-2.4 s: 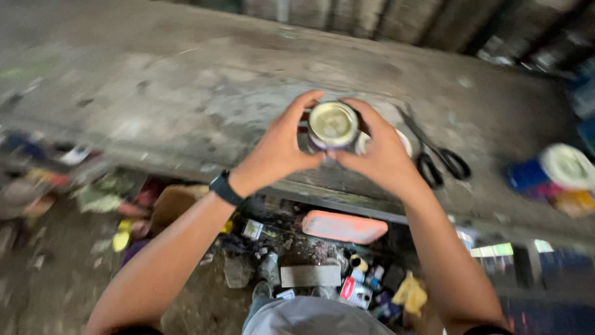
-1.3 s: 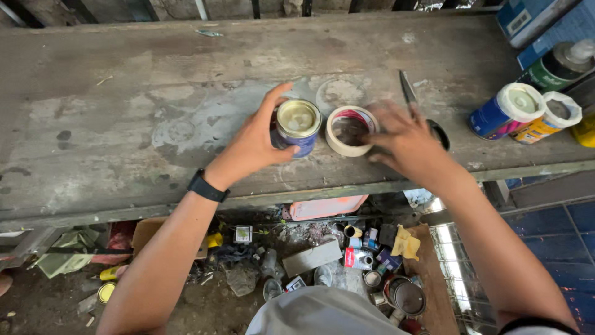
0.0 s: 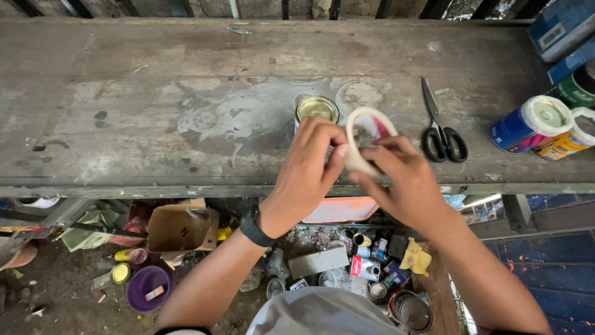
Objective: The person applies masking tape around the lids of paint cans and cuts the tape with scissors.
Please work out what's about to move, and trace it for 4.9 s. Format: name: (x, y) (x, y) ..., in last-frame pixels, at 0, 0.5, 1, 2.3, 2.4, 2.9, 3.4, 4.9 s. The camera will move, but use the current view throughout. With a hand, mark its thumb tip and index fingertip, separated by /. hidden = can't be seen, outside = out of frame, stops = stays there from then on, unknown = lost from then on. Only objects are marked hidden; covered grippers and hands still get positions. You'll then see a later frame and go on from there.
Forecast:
blue and pink paint can with gold lid: (316, 114) (316, 114) (316, 114) (305, 124) (304, 124) (301, 129) (303, 127) (291, 129)
roll of masking tape: (370, 141) (389, 126) (379, 126) (368, 115) (366, 114) (357, 109) (355, 109) (345, 111)
left hand: (343, 150)/(338, 141) (317, 146)/(310, 132) (306, 143)/(298, 134) (316, 144)/(297, 65) (313, 145)/(295, 67) (297, 150)/(299, 71) (300, 151)/(296, 66) (294, 153)/(265, 68)
right hand: (350, 180)/(361, 159) (361, 151)/(377, 136) (353, 149)/(364, 140) (339, 137)/(354, 123) (340, 140)/(353, 124) (336, 132)/(354, 131) (333, 129)/(346, 130) (319, 131)/(335, 128)

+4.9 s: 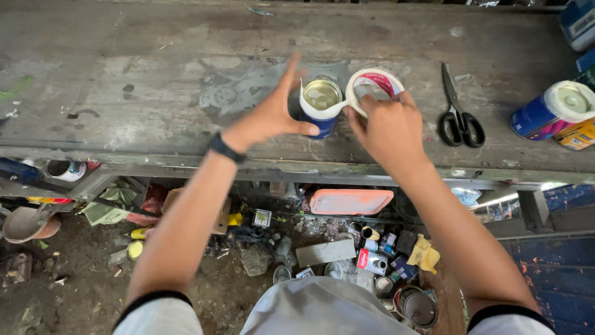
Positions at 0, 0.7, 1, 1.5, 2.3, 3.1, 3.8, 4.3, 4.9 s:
blue and pink paint can with gold lid: (320, 108) (315, 98) (315, 98) (316, 95) (315, 104) (308, 100) (310, 101) (305, 95) (301, 89)
roll of masking tape: (375, 94) (369, 98) (378, 83) (369, 87) (370, 84) (376, 91) (362, 81) (357, 89) (345, 102)
left hand: (320, 133)/(297, 46) (327, 118)/(285, 45) (322, 121)/(293, 43) (341, 116)/(286, 44) (316, 124)/(302, 47) (314, 119)/(287, 47) (305, 118)/(306, 56) (318, 113)/(280, 38) (322, 108)/(288, 32)
right hand: (348, 113)/(363, 110) (347, 129)/(363, 117) (345, 106)/(366, 99) (337, 118)/(354, 104) (345, 106)/(364, 102) (349, 115)/(371, 107) (336, 105)/(357, 98) (339, 113)/(352, 108) (331, 115)/(347, 116)

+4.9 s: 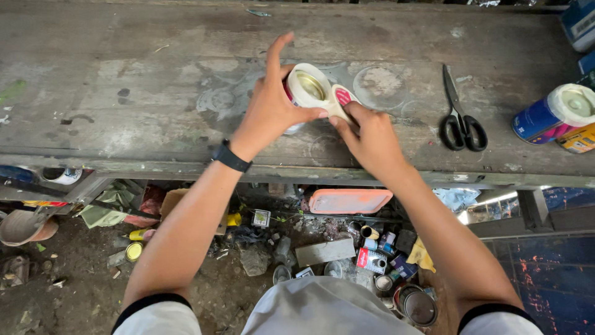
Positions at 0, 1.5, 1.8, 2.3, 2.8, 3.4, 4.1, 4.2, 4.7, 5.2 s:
blue and pink paint can with gold lid: (302, 94) (306, 88) (307, 86) (308, 82) (301, 75) (302, 109) (305, 111) (306, 112) (311, 111) (312, 112)
roll of masking tape: (347, 106) (351, 115) (350, 119) (345, 121) (340, 121) (376, 90) (402, 63) (408, 86) (401, 116) (401, 116)
black-handled scissors: (457, 114) (486, 103) (428, 95) (425, 83) (399, 87) (449, 119) (432, 126) stops
left hand: (324, 113)/(289, 35) (329, 117)/(295, 44) (329, 118)/(299, 45) (328, 119)/(302, 41) (325, 111)/(290, 34) (313, 131)/(293, 63) (315, 126)/(292, 62) (316, 130)/(292, 62) (321, 137)/(299, 64) (321, 138)/(300, 66)
right hand: (333, 120)/(349, 120) (513, 141)/(517, 89) (488, 134)/(481, 71) (476, 118)/(461, 52) (435, 109)/(441, 72) (456, 148)/(473, 139) (388, 86)/(403, 39) (392, 105)/(411, 54) (326, 141)/(329, 108) (320, 121)/(322, 110)

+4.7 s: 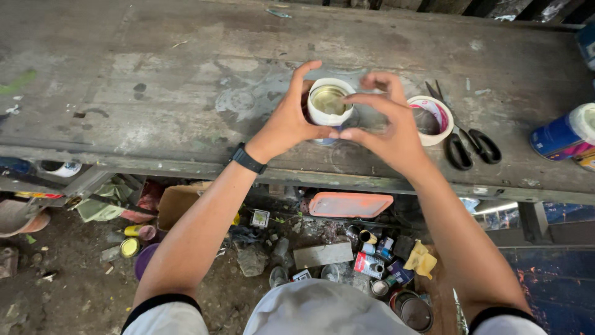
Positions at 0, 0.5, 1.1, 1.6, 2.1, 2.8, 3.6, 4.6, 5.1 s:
blue and pink paint can with gold lid: (329, 110) (330, 110) (329, 111) (331, 110) (334, 115) (331, 113) (332, 108) (333, 105) (344, 110)
left hand: (337, 137)/(319, 62) (337, 138)/(320, 64) (337, 137)/(320, 64) (336, 138)/(325, 65) (335, 138)/(331, 102) (324, 138)/(329, 104) (339, 135)/(338, 114) (339, 141)/(330, 115) (339, 132)/(334, 104)
right hand: (344, 140)/(348, 108) (338, 120)/(340, 109) (337, 129)/(335, 115) (365, 113)/(349, 99) (360, 100)/(344, 97) (347, 131)/(350, 118) (365, 124)/(367, 113) (361, 123)/(370, 115) (353, 128)/(357, 119)

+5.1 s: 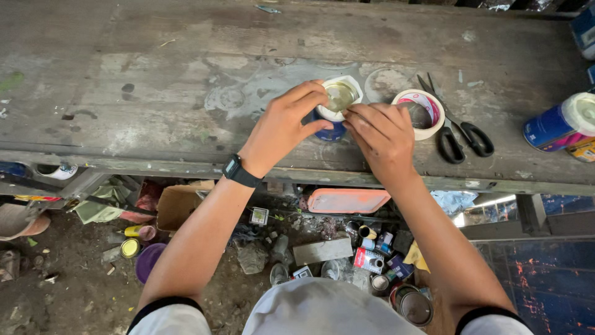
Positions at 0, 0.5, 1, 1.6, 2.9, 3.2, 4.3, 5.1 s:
blue and pink paint can with gold lid: (336, 107) (335, 102) (335, 106) (334, 97) (335, 107) (334, 109) (386, 107) (510, 129)
left hand: (331, 130)/(325, 101) (335, 129)/(335, 110) (333, 131)/(324, 102) (341, 135)/(338, 111) (341, 129)/(336, 110) (339, 132)/(334, 111) (408, 135)/(403, 87) (561, 153)/(560, 106)
right hand: (345, 125)/(348, 116) (344, 125)/(342, 107) (353, 129)/(356, 118) (348, 125)/(348, 111) (364, 123)/(370, 111) (351, 124)/(355, 112) (419, 136)/(451, 66) (579, 157)/(579, 100)

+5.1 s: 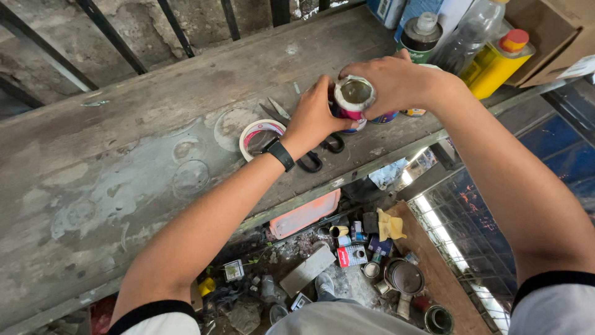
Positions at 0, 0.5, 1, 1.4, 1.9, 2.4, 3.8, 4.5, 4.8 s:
blue and pink paint can with gold lid: (352, 101) (323, 103) stops
roll of masking tape: (262, 141) (262, 141) (262, 141) (262, 141) (262, 141) (262, 141) (262, 141) (241, 143) (236, 147)
small dark purple paint can: hidden hidden hidden outside outside outside (125, 197) (152, 203) (142, 218)
left hand: (358, 125)/(335, 90) (346, 136)/(316, 77) outside outside outside outside (156, 215)/(106, 170) (152, 235)/(128, 162) (178, 213)/(152, 194)
right hand: (371, 122)/(346, 78) (361, 114)/(343, 39) (127, 334)/(96, 320) outside outside outside (154, 217)/(134, 156) (223, 173)/(222, 161) (221, 188)/(217, 168)

